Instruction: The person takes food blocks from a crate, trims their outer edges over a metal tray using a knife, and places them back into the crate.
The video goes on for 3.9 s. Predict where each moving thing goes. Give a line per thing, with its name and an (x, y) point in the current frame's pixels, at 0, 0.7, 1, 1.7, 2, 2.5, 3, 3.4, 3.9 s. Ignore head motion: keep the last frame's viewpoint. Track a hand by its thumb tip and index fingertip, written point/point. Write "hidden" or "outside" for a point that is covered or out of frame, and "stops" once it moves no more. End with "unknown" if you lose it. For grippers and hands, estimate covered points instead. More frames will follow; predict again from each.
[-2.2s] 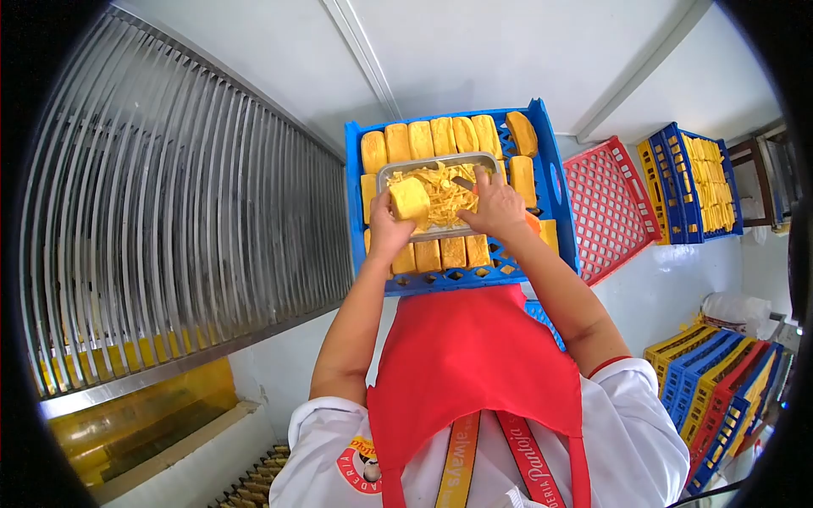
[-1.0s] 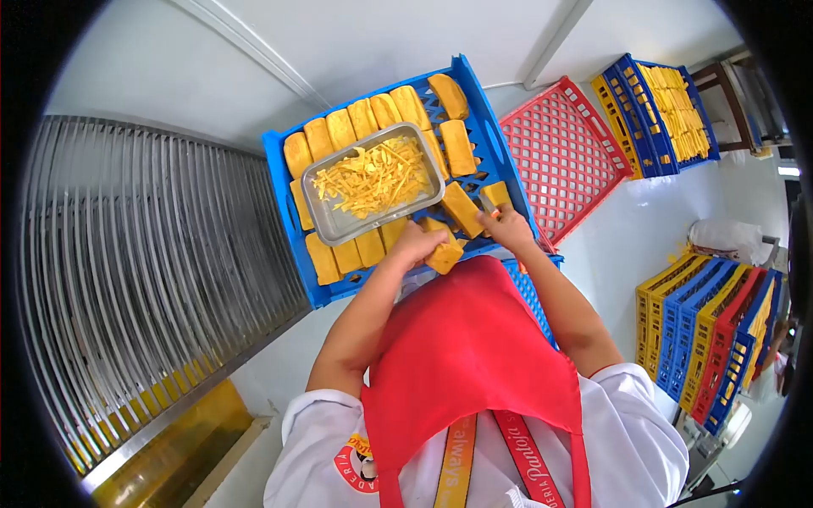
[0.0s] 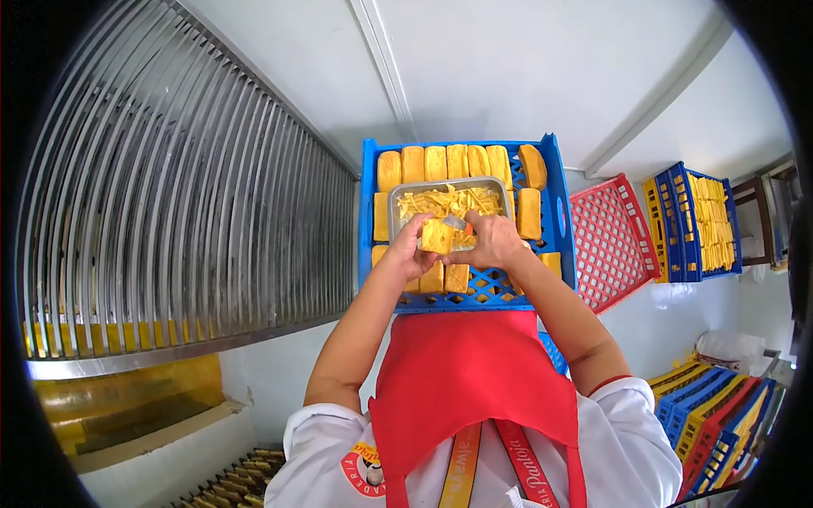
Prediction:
small knife with orange handle: (462, 227) (454, 232) (458, 219) (451, 219) (447, 215) (474, 205) (466, 201) (456, 210) (446, 221)
yellow food block: (436, 237) (432, 219) (435, 221) (433, 214) (431, 212) (423, 208) (423, 218) (429, 227) (428, 216)
left hand: (429, 211)/(439, 223) (424, 197)/(435, 208) (425, 196)/(433, 208) (421, 192)/(432, 201) (416, 192)/(427, 200) (424, 205)/(422, 202) (425, 232)/(413, 201) (433, 243)/(429, 212) (438, 243)/(433, 212)
right hand: (447, 264)/(474, 230) (439, 247)/(466, 234) (443, 243)/(471, 222) (444, 223)/(463, 237) (452, 215)/(467, 226) (469, 208)/(481, 221) (470, 202)/(476, 215) (442, 250)/(467, 213) (433, 232)/(458, 232)

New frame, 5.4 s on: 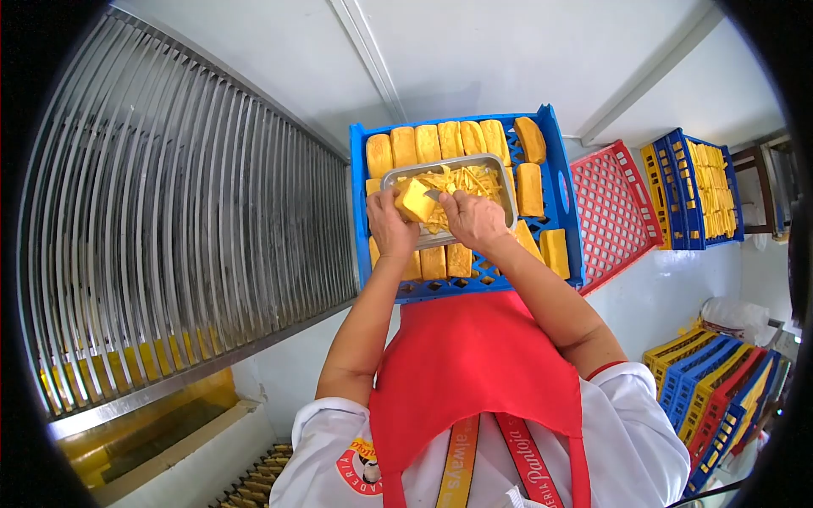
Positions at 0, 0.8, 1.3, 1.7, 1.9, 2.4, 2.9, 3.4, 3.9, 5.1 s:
small knife with orange handle: (437, 197) (466, 239) (444, 199) (436, 213) (450, 208) (489, 246) (488, 250) (483, 255) hidden (517, 246)
metal tray of trimmings: (448, 199) (448, 199) (448, 199) (448, 199) (448, 199) (448, 199) (448, 199) (448, 199) (451, 202) (472, 210)
yellow food block: (415, 201) (416, 202) (409, 204) (411, 207) (414, 216) (433, 236) (431, 233) (422, 218) (463, 278) (500, 269)
left hand: (411, 214)/(397, 192) (407, 215)/(399, 191) (401, 215)/(404, 197) (401, 216)/(406, 198) (400, 221)/(403, 202) (422, 240)/(432, 227) (420, 231)/(428, 218) (414, 219)/(418, 200) (461, 285)/(450, 264) (447, 270)/(436, 246)
right hand: (443, 199)/(458, 212) (432, 200)/(449, 228) (422, 227)/(455, 216) (419, 223)/(451, 233) (431, 212)/(452, 225) (449, 201)/(457, 229) (446, 205)/(456, 235) (436, 211)/(453, 245) (486, 185)/(497, 219) (516, 260)/(523, 251)

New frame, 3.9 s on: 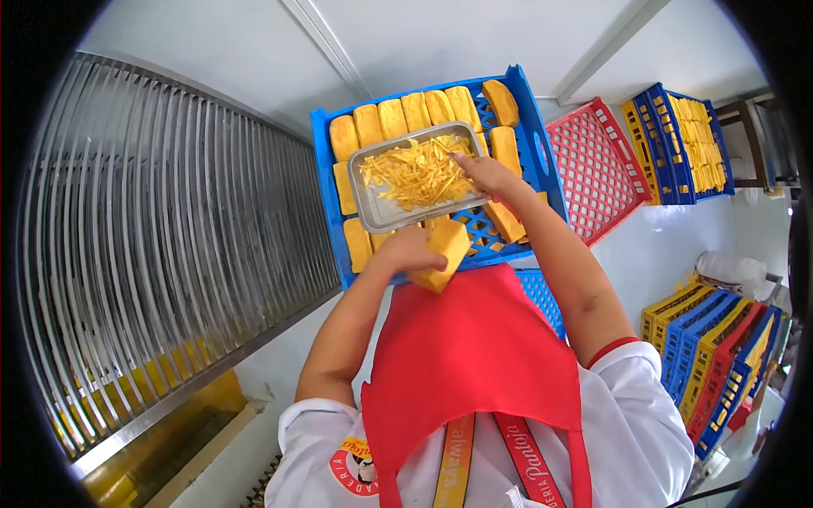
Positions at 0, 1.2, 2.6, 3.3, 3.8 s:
small knife with orange handle: hidden (497, 214) (518, 227) stops
metal tray of trimmings: (420, 177) (445, 181) (509, 222) stops
yellow food block: (441, 254) (482, 240) hidden hidden hidden
yellow food block: (436, 224) (423, 247) (516, 231) (497, 224) (500, 225)
left hand: (440, 262)/(427, 240) (424, 248)/(411, 224) (490, 227)/(500, 206) (470, 189)/(485, 199) (474, 190)/(489, 199)
right hand: (454, 154)/(471, 188) (497, 229)/(504, 219) (509, 232)/(520, 242) (523, 227)/(528, 235) (515, 231)/(526, 235)

